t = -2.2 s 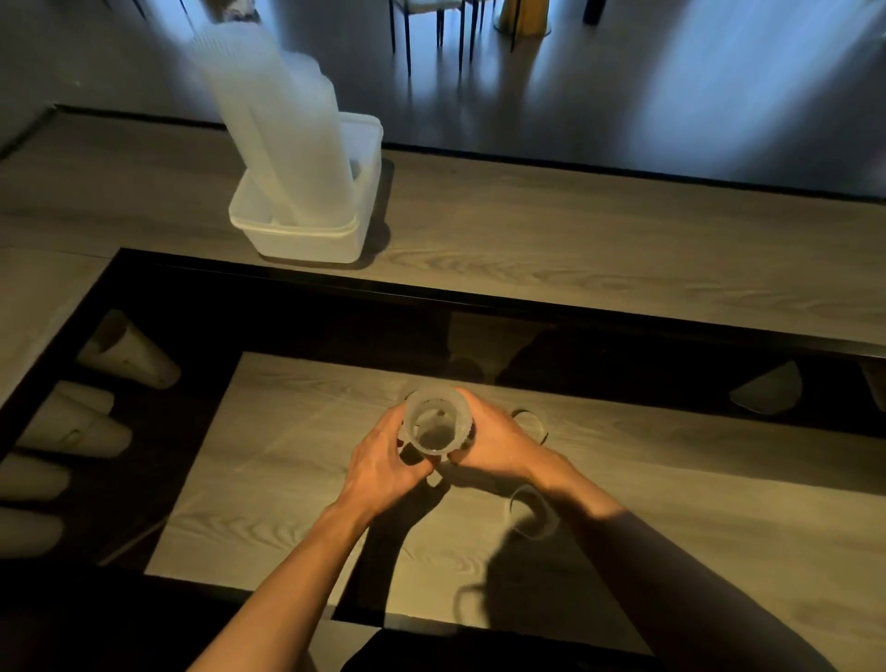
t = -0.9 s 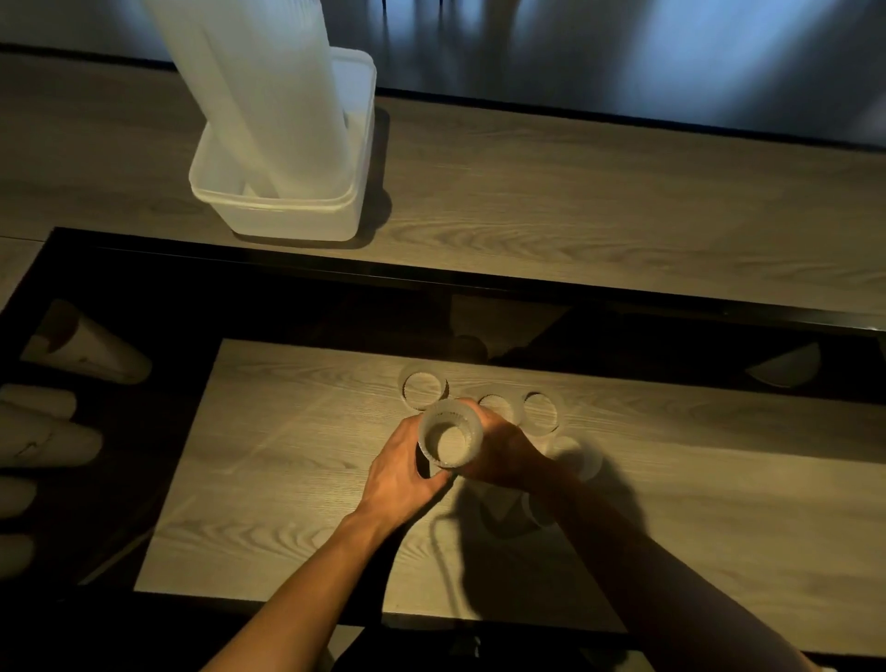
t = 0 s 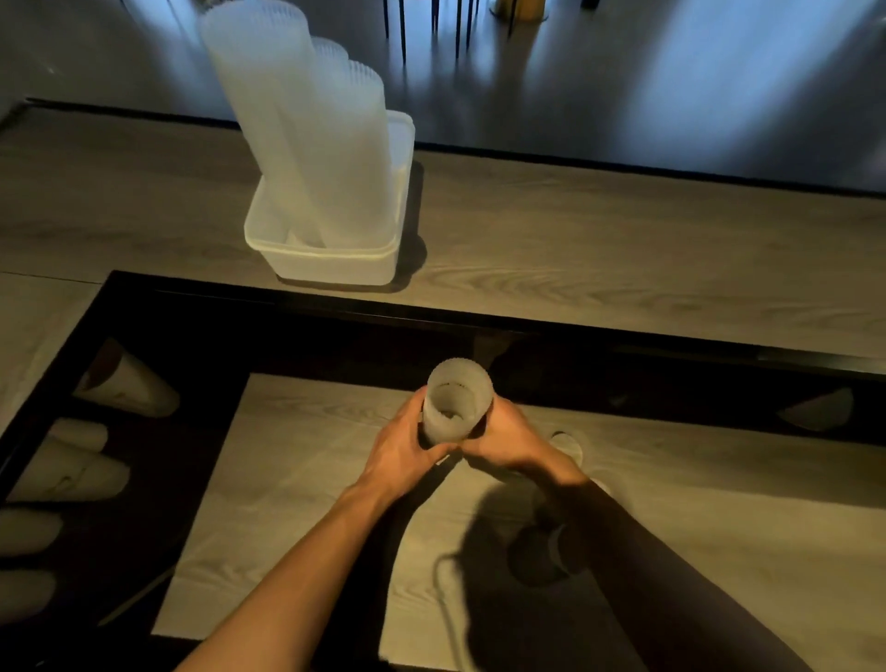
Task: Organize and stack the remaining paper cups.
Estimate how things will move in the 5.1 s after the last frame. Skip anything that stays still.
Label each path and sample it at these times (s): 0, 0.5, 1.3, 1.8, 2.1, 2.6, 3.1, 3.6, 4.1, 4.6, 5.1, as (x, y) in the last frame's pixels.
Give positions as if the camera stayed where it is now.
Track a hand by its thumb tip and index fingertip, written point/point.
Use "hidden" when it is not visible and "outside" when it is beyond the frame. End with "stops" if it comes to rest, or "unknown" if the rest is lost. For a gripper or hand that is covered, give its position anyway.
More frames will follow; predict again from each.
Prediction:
stack of translucent ribbed cups: (455, 400) (461, 428) (539, 430) (547, 432) (619, 434) (618, 444) (626, 456) (654, 483) (622, 497) (631, 507) (627, 553)
left hand: (459, 447)/(439, 387) (471, 465)/(447, 413) (550, 477)/(522, 425) (562, 475)/(537, 421) (617, 477)/(604, 409) (621, 482)/(606, 421) (627, 484)/(617, 426) (665, 529)/(632, 459) (635, 543)/(608, 484) (632, 552)/(609, 480) (636, 604)/(604, 542)
right hand: (439, 450)/(447, 387) (447, 467)/(460, 403) (534, 477)/(543, 418) (547, 477)/(558, 412) (593, 474)/(602, 416) (601, 476)/(606, 422) (606, 479)/(608, 424) (644, 530)/(642, 467) (622, 547)/(618, 492) (612, 548)/(603, 482) (635, 619)/(613, 528)

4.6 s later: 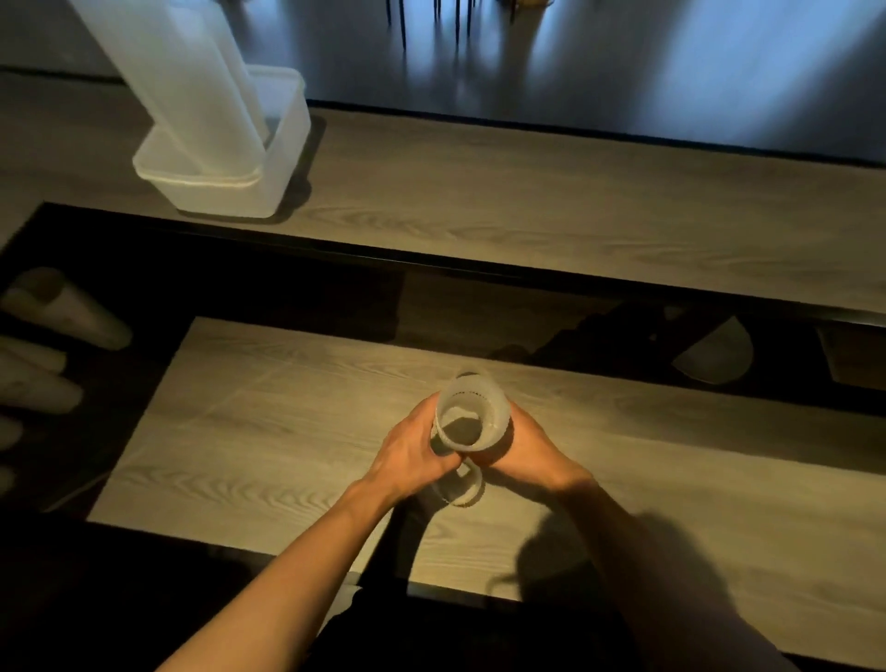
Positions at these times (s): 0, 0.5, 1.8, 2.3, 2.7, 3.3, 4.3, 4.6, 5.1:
stack of translucent ribbed cups: (471, 413) (467, 453) (423, 453) (426, 460) (426, 460) (426, 460) (431, 433) (433, 370) (431, 387)
translucent ribbed cup: (471, 378) (471, 378) (471, 378) (451, 383) (428, 399) (430, 405) (425, 399) hidden hidden
left hand: (472, 453)/(460, 393) (474, 498)/(455, 448) (435, 491)/(413, 439) (396, 431)/(401, 394) (433, 408)/(421, 364) (403, 422)/(413, 382) (435, 462)/(423, 409) (440, 411)/(419, 358) (445, 426)/(422, 383)
right hand: (443, 442)/(454, 394) (458, 502)/(457, 432) (444, 459)/(436, 418) (452, 375)/(449, 383) (448, 377)/(439, 384) (451, 388)/(449, 392) (423, 462)/(424, 399) (410, 407)/(416, 350) (419, 426)/(424, 379)

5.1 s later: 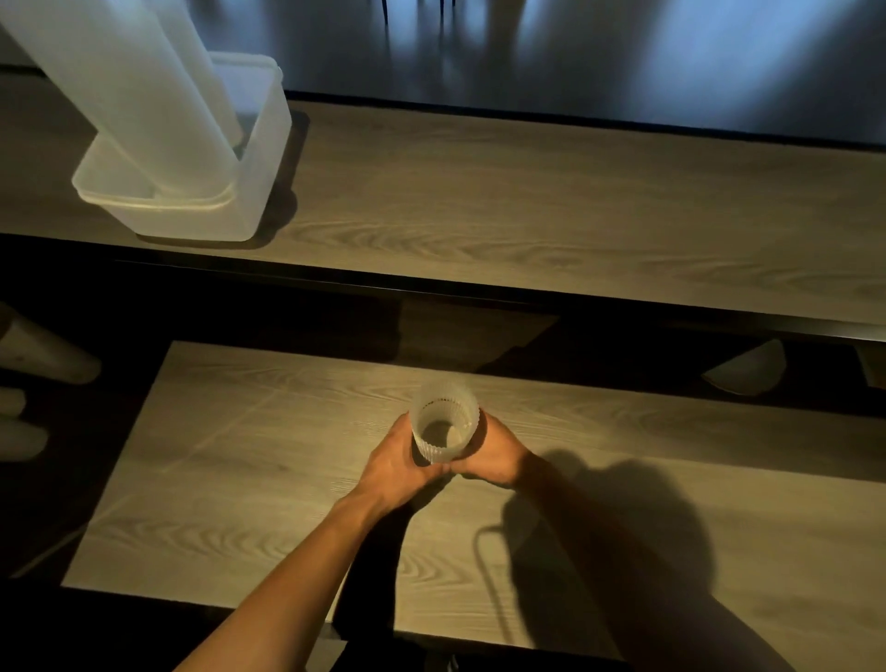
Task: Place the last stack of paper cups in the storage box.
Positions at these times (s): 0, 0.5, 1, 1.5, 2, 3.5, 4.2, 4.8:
stack of translucent ribbed cups: (444, 421) (433, 410) (370, 368) (210, 281) (29, 97) outside outside outside
left hand: (464, 467)/(434, 415) (450, 456)/(426, 408) (412, 443)/(371, 393) (302, 405)/(203, 308) (120, 273)/(43, 144) outside outside outside
right hand: (434, 469)/(436, 411) (424, 459)/(425, 401) (368, 455)/(370, 343) (219, 409)/(250, 273) outside/(75, 101) outside (160, 57)/outside (199, 99)/(207, 6)

